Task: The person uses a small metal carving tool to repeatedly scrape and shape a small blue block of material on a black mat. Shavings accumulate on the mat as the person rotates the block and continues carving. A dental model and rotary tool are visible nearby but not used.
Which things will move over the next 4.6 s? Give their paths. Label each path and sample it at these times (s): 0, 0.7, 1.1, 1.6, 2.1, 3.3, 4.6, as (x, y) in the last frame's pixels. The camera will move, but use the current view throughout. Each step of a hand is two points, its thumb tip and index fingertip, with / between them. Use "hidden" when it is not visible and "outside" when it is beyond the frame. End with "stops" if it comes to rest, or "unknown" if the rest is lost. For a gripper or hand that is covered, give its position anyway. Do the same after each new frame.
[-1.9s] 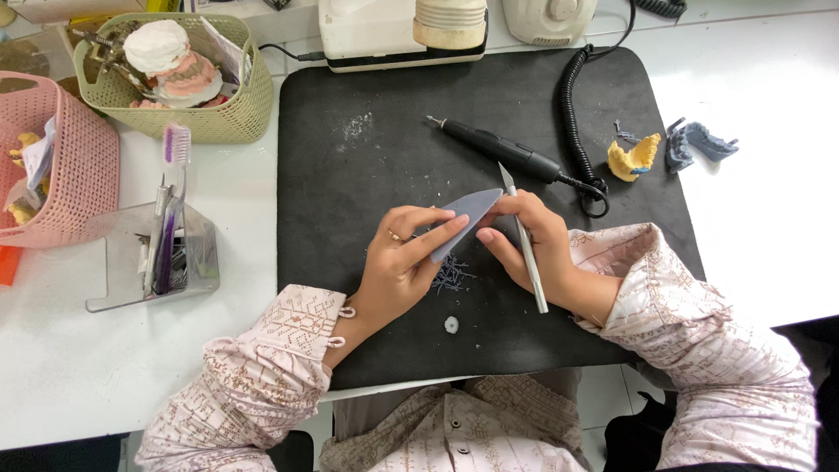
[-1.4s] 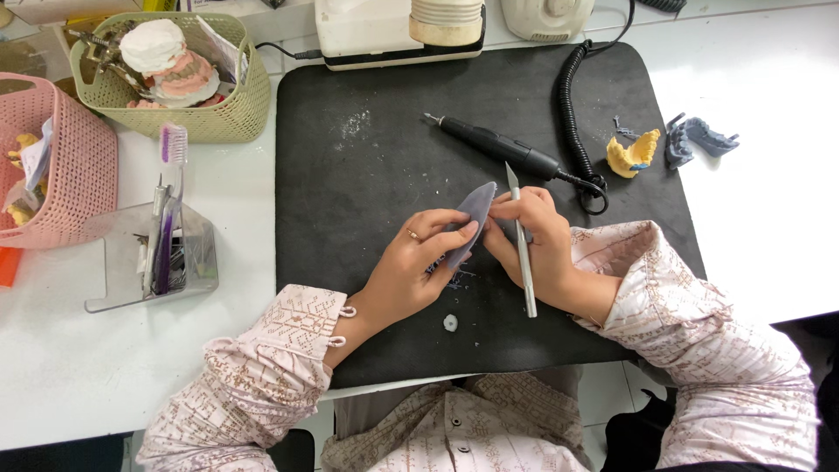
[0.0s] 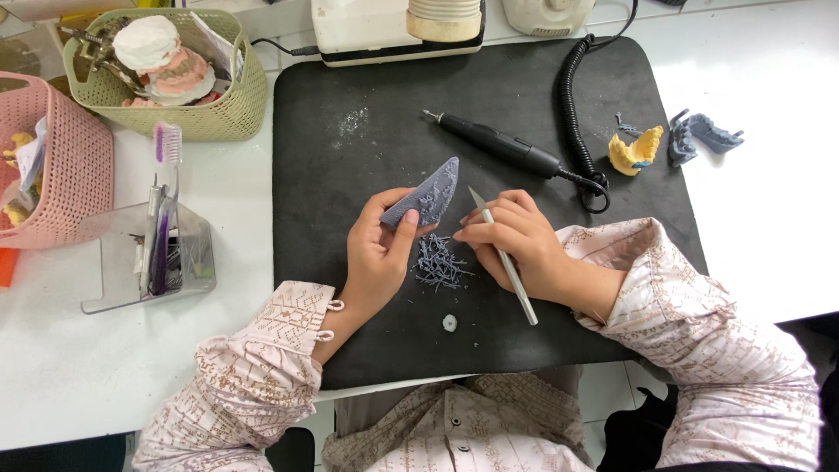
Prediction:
flat blue-gray block: (429, 197) (434, 202) (445, 213) (460, 224) (459, 225) (460, 233) (452, 219)
silver metal carving knife: (505, 258) (512, 258) (560, 204) (541, 197) stops
left hand: (411, 212)/(418, 193) (414, 215)/(415, 200) (423, 223)/(426, 209) (444, 240)/(451, 210) (442, 235)/(461, 222) (441, 236)/(459, 225) (435, 225)/(448, 210)
right hand: (472, 246)/(463, 235) (481, 239)/(469, 230) (513, 210)/(504, 192) (509, 204)/(514, 194) (507, 210)/(513, 200) (498, 213)/(504, 207) (499, 209)/(507, 197)

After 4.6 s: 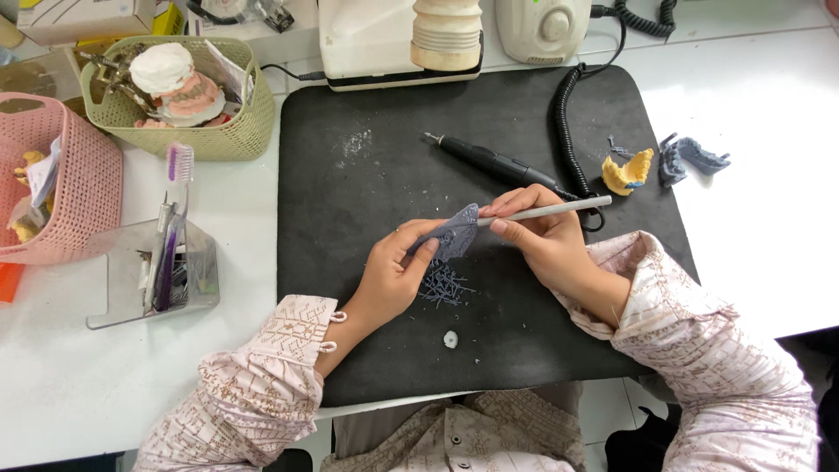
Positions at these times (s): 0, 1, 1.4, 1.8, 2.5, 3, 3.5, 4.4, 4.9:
silver metal carving knife: (535, 212) (552, 241) (546, 208) (541, 208) (539, 211) (535, 206) (530, 206) stops
left hand: (437, 240)/(449, 225) (437, 240)/(447, 221) (440, 243)/(454, 229) (442, 243)/(454, 228) (437, 236)/(436, 226) (433, 233)/(433, 222) (434, 235)/(440, 220) (434, 226)/(434, 193) (433, 231)/(440, 196)
right hand: (498, 225)/(506, 213) (501, 241)/(515, 228) (508, 221)/(517, 208) (506, 220)/(512, 211) (504, 223)/(510, 211) (503, 215)/(508, 207) (506, 212)/(505, 206) stops

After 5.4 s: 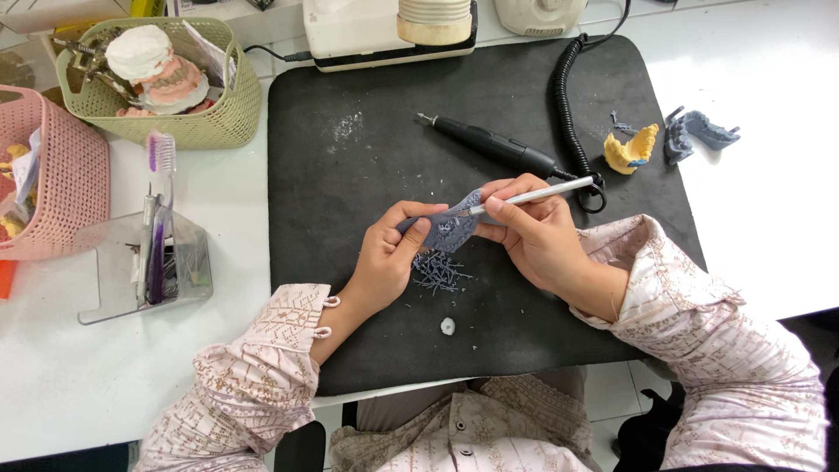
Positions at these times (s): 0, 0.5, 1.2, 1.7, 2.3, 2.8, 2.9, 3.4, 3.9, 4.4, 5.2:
silver metal carving knife: (522, 198) (519, 199) (520, 197) (523, 205) (525, 212) (537, 214) (539, 216) (536, 226) (543, 250) (545, 254) (530, 214)
left hand: (424, 221)/(444, 213) (415, 213)/(444, 210) (421, 213)/(446, 209) (415, 212)/(440, 208) (417, 216)/(437, 209) (413, 214)/(428, 198) (410, 213)/(424, 196) (419, 225)/(435, 204) (439, 239)/(444, 211) (449, 250)/(447, 239) (447, 249)/(448, 221)
right hand: (497, 200)/(498, 200) (493, 202)/(496, 201) (492, 199)/(498, 197) (489, 209)/(494, 203) (486, 215)/(494, 208) (490, 222)/(501, 208) (492, 221)/(502, 208) (492, 227)/(500, 215) (492, 245)/(505, 237) (497, 250)/(506, 240) (500, 214)/(496, 206)

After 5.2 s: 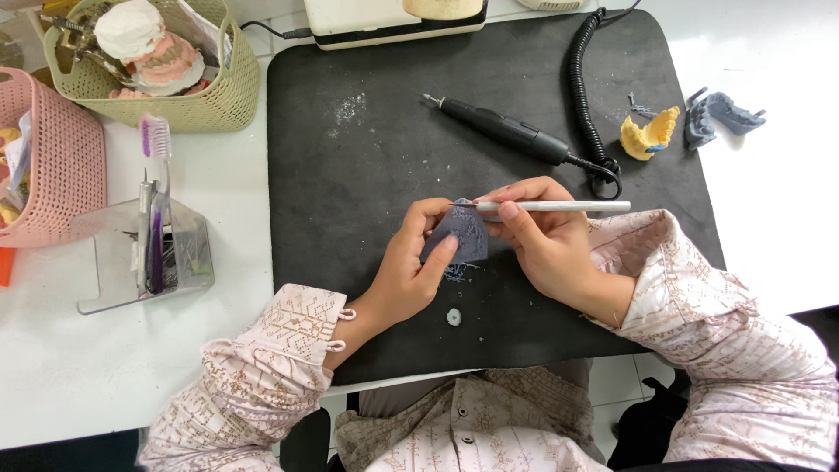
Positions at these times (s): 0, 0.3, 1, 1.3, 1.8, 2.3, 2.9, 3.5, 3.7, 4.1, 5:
flat blue-gray block: (460, 233) (458, 237) (450, 244) (454, 241) (456, 248) (461, 251) (460, 252) (457, 241) (454, 237) (432, 227) (436, 234)
silver metal carving knife: (541, 206) (542, 210) (543, 218) (543, 216) (544, 223) (541, 218) (536, 217) (536, 206) stops
left hand: (452, 242)/(453, 212) (450, 229)/(442, 219) (459, 247)/(445, 235) (457, 245)/(457, 227) (457, 253)/(464, 235) (457, 247)/(464, 230) (458, 240)/(463, 226) (455, 236)/(454, 219) (453, 235)/(452, 219) (444, 230)/(444, 216) (450, 235)/(456, 221)
right hand: (509, 206)/(505, 197) (513, 211)/(509, 201) (519, 226)/(512, 221) (518, 222)/(510, 216) (515, 235)/(511, 229) (510, 230)/(506, 224) (506, 222)/(501, 218) (513, 208)/(507, 206) (508, 212)/(503, 208) (500, 207)/(494, 203) (493, 217)/(491, 214)

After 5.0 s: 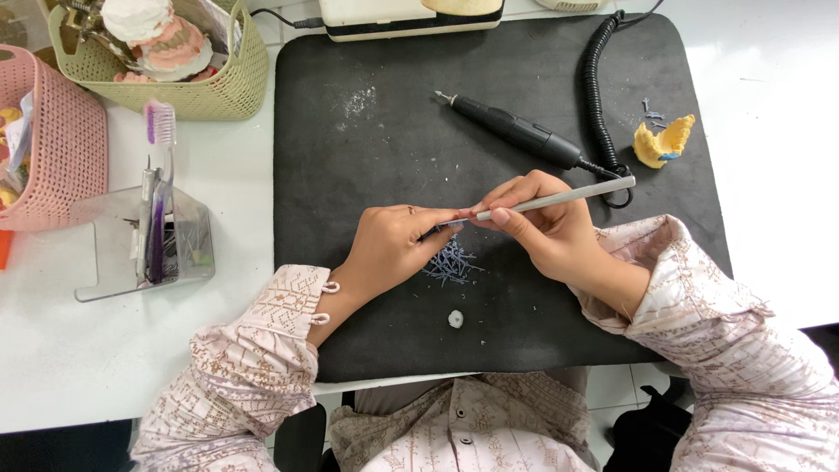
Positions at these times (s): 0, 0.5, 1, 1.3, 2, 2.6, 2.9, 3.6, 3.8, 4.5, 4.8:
flat blue-gray block: (443, 228) (442, 220) (442, 220) (444, 215) (451, 213) stops
silver metal carving knife: (543, 201) (539, 211) (544, 197) (546, 194) (543, 190) (534, 189) (529, 187) (530, 185) (530, 186) (525, 185) (534, 189)
left hand: (458, 230)/(464, 215) (458, 226)/(460, 211) (460, 225)/(459, 209) (461, 222)/(456, 204) (442, 206)/(455, 203) (445, 203)/(452, 200) (446, 202)/(453, 199) (441, 196)/(452, 193) (444, 197)/(454, 192) (442, 199)/(453, 195) (442, 205)/(451, 199)
right hand: (502, 212)/(500, 209) (498, 219)/(497, 215) (509, 203)/(507, 200) (512, 199)/(508, 195) (514, 191)/(509, 190) (508, 189)/(503, 188) (505, 187)/(500, 186) (511, 182)/(504, 181) (510, 183)/(504, 182) (507, 183)/(499, 180) (510, 188)/(505, 186)

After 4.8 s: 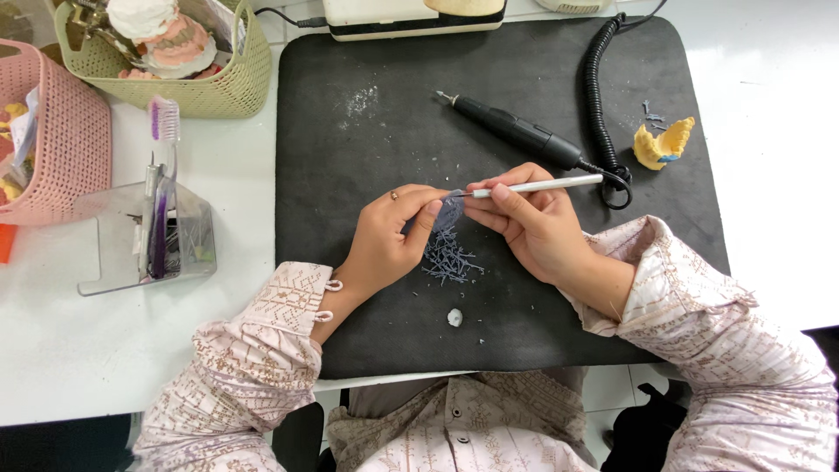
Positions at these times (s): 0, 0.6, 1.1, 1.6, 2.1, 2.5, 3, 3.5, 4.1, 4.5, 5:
silver metal carving knife: (527, 187) (542, 190) (550, 185) (549, 187) (545, 186) (545, 188) (543, 186) (536, 183) stops
left hand: (438, 203)/(447, 197) (443, 222)/(446, 214) (443, 222)/(447, 212) (443, 221)/(446, 211) (446, 220)/(449, 211) (447, 218)/(452, 209) (450, 217)/(453, 208) (444, 211)/(450, 204) stops

